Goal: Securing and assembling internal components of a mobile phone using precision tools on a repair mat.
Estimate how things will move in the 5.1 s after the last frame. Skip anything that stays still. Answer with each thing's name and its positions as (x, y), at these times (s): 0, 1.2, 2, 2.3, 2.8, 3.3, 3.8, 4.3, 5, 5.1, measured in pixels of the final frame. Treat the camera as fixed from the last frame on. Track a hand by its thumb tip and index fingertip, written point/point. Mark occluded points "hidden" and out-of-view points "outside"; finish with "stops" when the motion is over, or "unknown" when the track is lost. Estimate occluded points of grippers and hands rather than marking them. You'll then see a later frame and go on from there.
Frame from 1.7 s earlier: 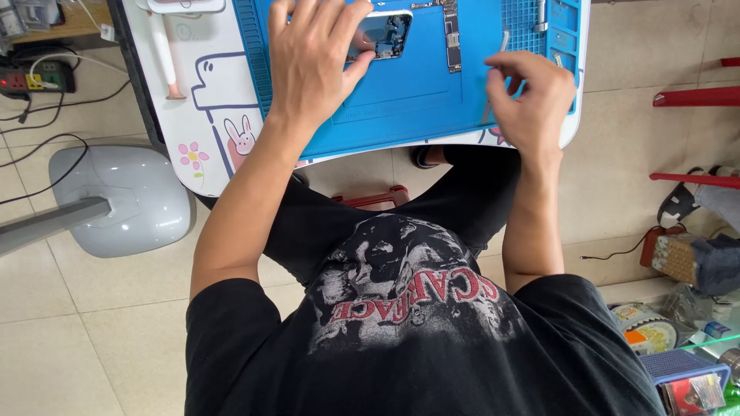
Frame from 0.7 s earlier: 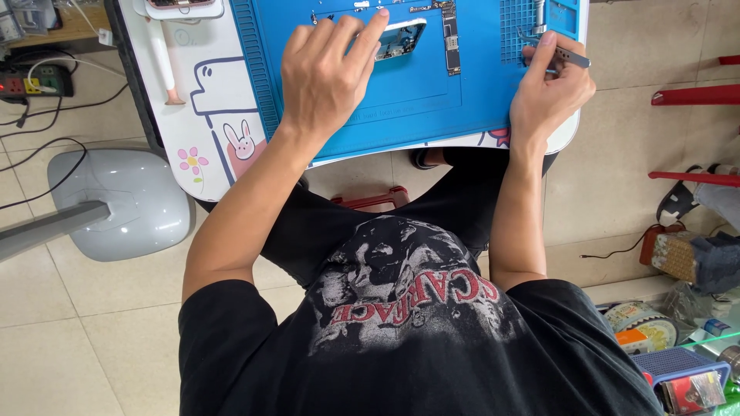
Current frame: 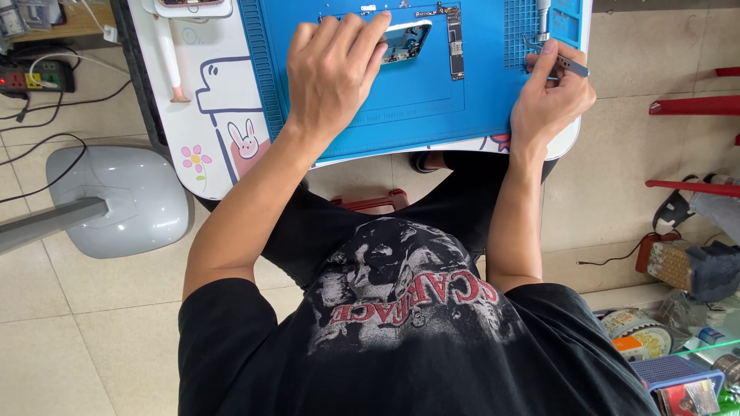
metal tweezers: (564, 61) (559, 63) (472, 78) (442, 68) (435, 64) stops
right hand: (553, 43)/(549, 42) (550, 45)/(544, 46) (455, 68)/(450, 68) (424, 60)/(416, 65) (417, 57)/(410, 68) stops

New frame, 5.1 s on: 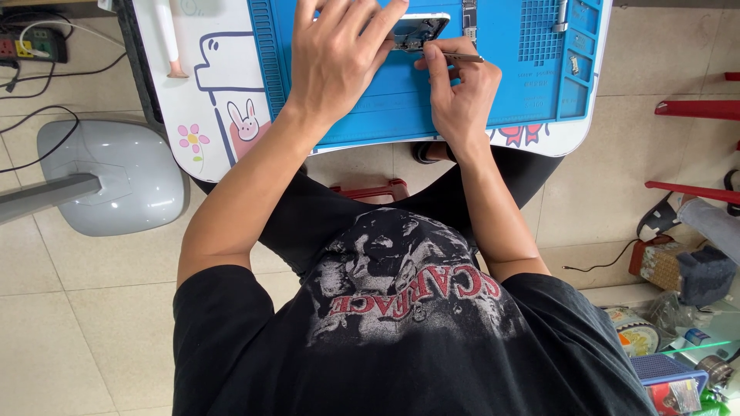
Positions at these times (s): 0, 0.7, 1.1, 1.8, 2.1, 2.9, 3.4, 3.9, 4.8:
metal tweezers: (450, 55) (452, 55) (453, 49) (454, 48) (452, 51) (455, 52) (527, 52) (521, 59) hidden
silver precision screwdriver: (562, 10) (562, 10) (562, 10) (562, 10) (562, 10) (562, 10) (562, 10) (562, 10) (488, 31)
right hand: (432, 47)/(424, 57) (433, 46)/(423, 56) (436, 43)/(422, 60) (437, 41)/(427, 52) (435, 44)/(425, 52) (440, 43)/(430, 52) (521, 54)/(520, 36) (547, 34)/(552, 23) (499, 18)/(495, 23)

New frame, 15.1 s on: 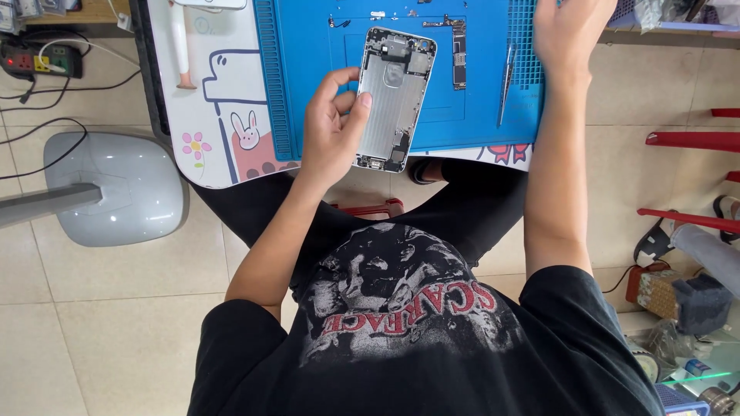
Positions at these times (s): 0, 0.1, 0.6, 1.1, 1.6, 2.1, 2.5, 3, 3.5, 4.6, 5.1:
silver phone housing: (392, 101) (395, 103) (392, 109) (391, 111) (389, 122) (387, 130) (386, 132) (387, 132) (386, 133) (384, 117) (397, 104)
left hand: (368, 97)/(367, 79) (373, 100)/(371, 83) (372, 108)/(369, 94) (371, 108)/(369, 95) (389, 90)/(384, 77) (387, 92)/(381, 80) (387, 93)/(382, 83) (388, 95)/(382, 86) (388, 97)/(382, 88) (385, 79)/(370, 52) (402, 68)/(380, 33)
right hand: outside outside/(520, 2) (406, 63)/(405, 50) (411, 62)/(403, 52) (402, 73)/(392, 68) (399, 81)/(387, 77) (397, 82)/(385, 77) (402, 86)/(386, 79) (399, 85)/(386, 81) (415, 119)/(417, 99) (514, 81)/(528, 72)

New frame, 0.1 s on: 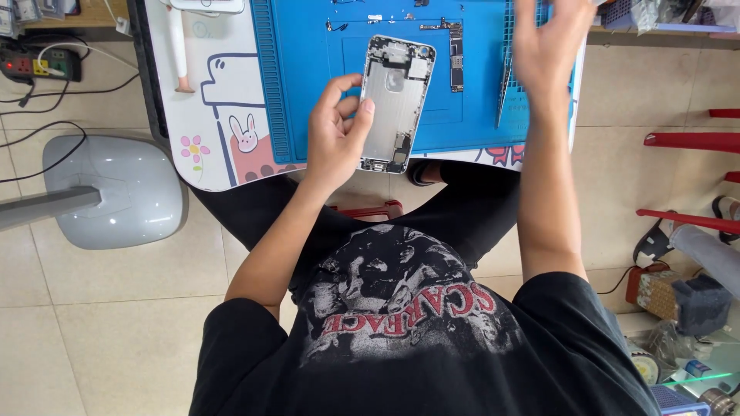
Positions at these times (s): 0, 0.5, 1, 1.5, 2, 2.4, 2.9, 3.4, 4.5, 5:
silver phone housing: (394, 104) (392, 111) (391, 113) (389, 123) (386, 131) (386, 133) (387, 133) (386, 134) (383, 118) (397, 105)
left hand: (373, 101)/(371, 84) (372, 109)/(369, 95) (371, 109)/(369, 96) (389, 92)/(383, 78) (386, 93)/(381, 81) (387, 95)/(381, 84) (387, 96)/(381, 87) (388, 98)/(381, 89) (385, 81)/(369, 54) (401, 69)/(380, 35)
right hand: outside/(519, 3) (406, 64)/(404, 51) (411, 63)/(402, 53) (402, 74)/(391, 69) (399, 82)/(387, 79) (396, 83)/(385, 79) (402, 87)/(385, 80) (398, 86)/(386, 82) (415, 120)/(416, 100) (514, 82)/(528, 73)

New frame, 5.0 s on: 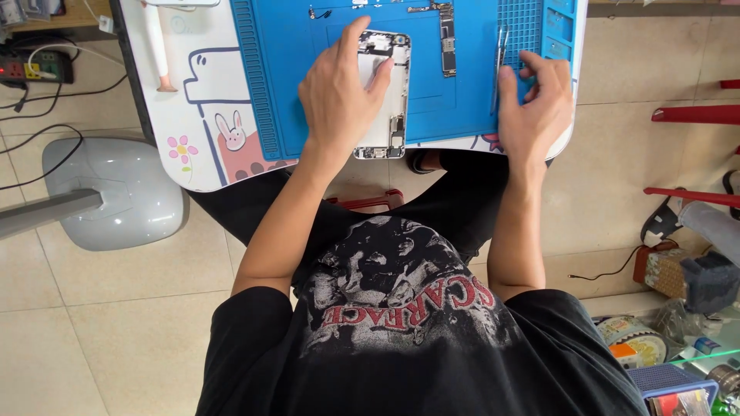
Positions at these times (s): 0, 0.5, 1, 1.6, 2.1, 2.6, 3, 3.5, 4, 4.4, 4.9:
silver phone housing: (385, 97) (361, 100) (358, 102) (368, 94) (379, 87) stops
metal tweezers: (498, 67) (503, 60) (490, 88) (490, 88) (490, 88) (490, 88) (496, 67) (502, 56) (500, 49) (503, 46) hidden
phone logic board: (447, 42) (447, 42) (447, 42) (450, 40) (454, 58) (387, 100) (259, 64) (264, 56) (252, 73) (252, 73) hidden
left hand: (387, 59)/(363, 24) (361, 65)/(329, 32) (380, 140)/(355, 84) (383, 156)/(366, 96) (393, 149)/(373, 94) (377, 116)/(393, 115) (258, 76)/(243, 52) (271, 63)/(267, 46) (359, 4)/(349, 1) outside (294, 42)/(291, 45)
right hand: (506, 66)/(520, 56) (490, 66)/(504, 52) (450, 80)/(442, 4) (447, 81)/outside (453, 59)/(465, 36) (392, 109)/(400, 96) (501, 51)/(517, 46) (508, 56)/(509, 60) (506, 54)/(506, 58) (507, 55)/(508, 59) (403, 111)/(425, 83)

